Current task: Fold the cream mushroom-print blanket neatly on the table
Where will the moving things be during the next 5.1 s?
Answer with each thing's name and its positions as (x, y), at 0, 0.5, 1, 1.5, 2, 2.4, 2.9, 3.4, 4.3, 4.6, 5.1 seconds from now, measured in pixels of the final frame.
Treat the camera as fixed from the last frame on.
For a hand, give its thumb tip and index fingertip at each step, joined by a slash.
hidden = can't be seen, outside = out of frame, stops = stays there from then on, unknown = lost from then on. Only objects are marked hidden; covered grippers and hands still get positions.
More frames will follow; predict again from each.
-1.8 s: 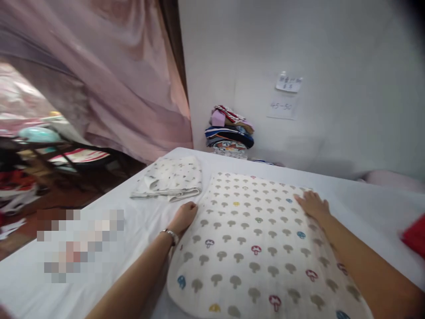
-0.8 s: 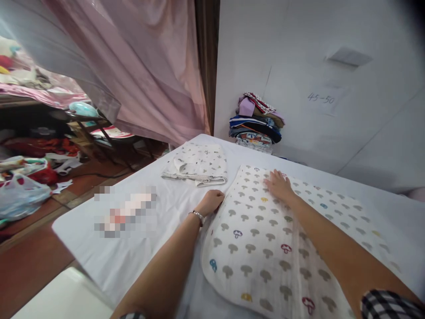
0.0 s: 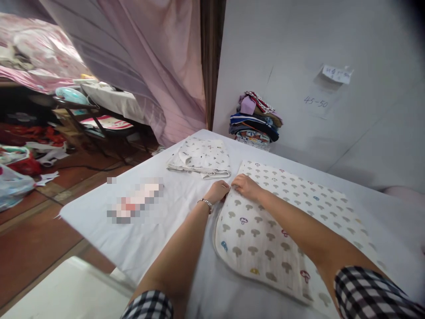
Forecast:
cream mushroom-print blanket: (279, 235) (278, 234) (279, 233) (280, 234) (276, 224) (273, 219) (268, 216) (270, 216) (269, 216) (270, 218) (272, 218)
right hand: (236, 188)/(232, 189) (235, 186)/(232, 190) (235, 187)/(230, 190) (235, 187)/(233, 189) (235, 186)/(231, 185) (246, 173)/(244, 172) (241, 164)/(242, 162) (244, 165)/(244, 163) (241, 163)/(243, 166) (238, 170)/(241, 172) (238, 168)/(239, 170)

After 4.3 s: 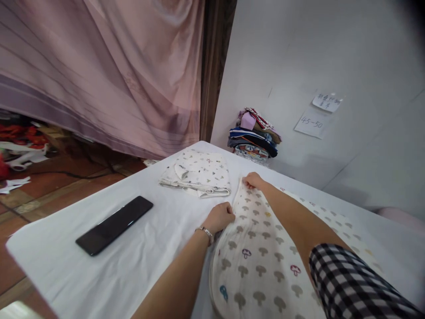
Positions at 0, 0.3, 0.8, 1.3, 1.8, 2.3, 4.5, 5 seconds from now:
cream mushroom-print blanket: (274, 245) (276, 247) (278, 247) (282, 247) (284, 246) (281, 246) (300, 249) (288, 241)
left hand: (230, 218)/(230, 217) (230, 218)/(231, 217) (231, 218)/(231, 217) (231, 217)/(231, 216) (231, 216)/(231, 214) (231, 216)/(235, 210) (228, 237)/(214, 228) unknown
right hand: (241, 179)/(243, 183) (239, 187)/(242, 190) (238, 185)/(239, 187) (244, 191)/(239, 189) (247, 191)/(243, 191) (244, 186)/(240, 181) outside outside

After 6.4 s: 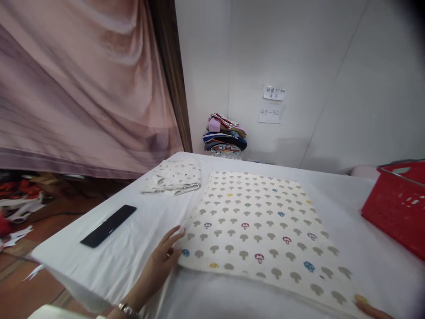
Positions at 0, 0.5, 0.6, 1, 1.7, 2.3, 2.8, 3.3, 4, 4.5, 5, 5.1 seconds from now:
cream mushroom-print blanket: (256, 217) (257, 217) (256, 217) (253, 215) (252, 232) (248, 213) (249, 208) stops
left hand: (180, 249)/(185, 235) (170, 269)/(187, 251) (171, 266)/(188, 251) (179, 254)/(188, 246) (157, 272)/(169, 263) (205, 182)/(206, 184) (213, 179)/(212, 182) (212, 178)/(211, 182) (242, 194)/(244, 188) (248, 195)/(247, 186) (218, 195)/(213, 186) (217, 194)/(213, 186)

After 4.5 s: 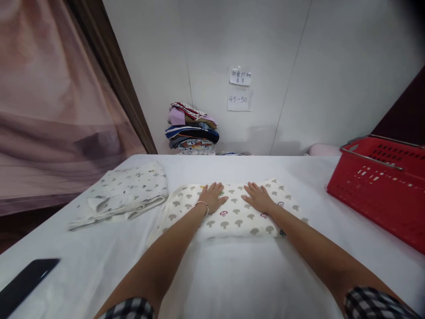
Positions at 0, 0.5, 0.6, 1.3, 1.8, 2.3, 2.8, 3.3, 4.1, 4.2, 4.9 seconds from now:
cream mushroom-print blanket: (232, 208) (232, 208) (232, 208) (230, 207) (223, 225) (212, 223) (209, 224) (207, 220) stops
left hand: (227, 197)/(225, 186) (192, 205)/(185, 195) (190, 205)/(184, 195) (172, 215)/(163, 219) (158, 216)/(150, 218) (264, 210)/(261, 205) (284, 207)/(284, 200) (289, 203)/(286, 198) (288, 202)/(289, 200) (290, 200)/(290, 198) (291, 206)/(293, 203)
right hand: (243, 196)/(244, 186) (269, 197)/(269, 188) (270, 197)/(270, 188) (288, 207)/(292, 206) (304, 249)/(298, 246) (309, 226)/(306, 219) (303, 220)/(301, 212) (293, 210)/(291, 198) (295, 206)/(293, 199) stops

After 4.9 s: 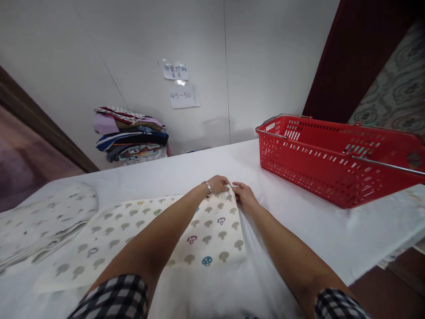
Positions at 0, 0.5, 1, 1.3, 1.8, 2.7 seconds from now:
cream mushroom-print blanket: (139, 230) (138, 230) (137, 230) (135, 233) (126, 236) (130, 235)
left hand: (227, 191)/(230, 188) (227, 191)/(230, 183) (227, 187)/(227, 185) (226, 189)/(229, 184) (226, 185)/(227, 180) (226, 184)/(227, 180)
right hand: (232, 189)/(232, 183) (231, 186)/(231, 181) (228, 186)/(232, 184) (230, 206)/(232, 199) (234, 229)/(232, 223) (239, 241)/(241, 238)

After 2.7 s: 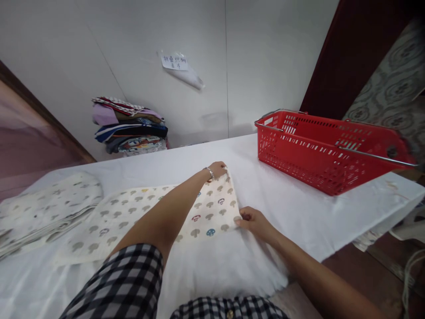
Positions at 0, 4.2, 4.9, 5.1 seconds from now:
cream mushroom-print blanket: (138, 216) (203, 180) (204, 182) (200, 186)
left hand: (225, 173)/(227, 170) (161, 136)/(157, 137) (212, 201)/(213, 207) (199, 208)/(200, 205)
right hand: (237, 222)/(239, 220) (238, 178)/(242, 184) (241, 181)/(242, 184) (240, 192)/(240, 195)

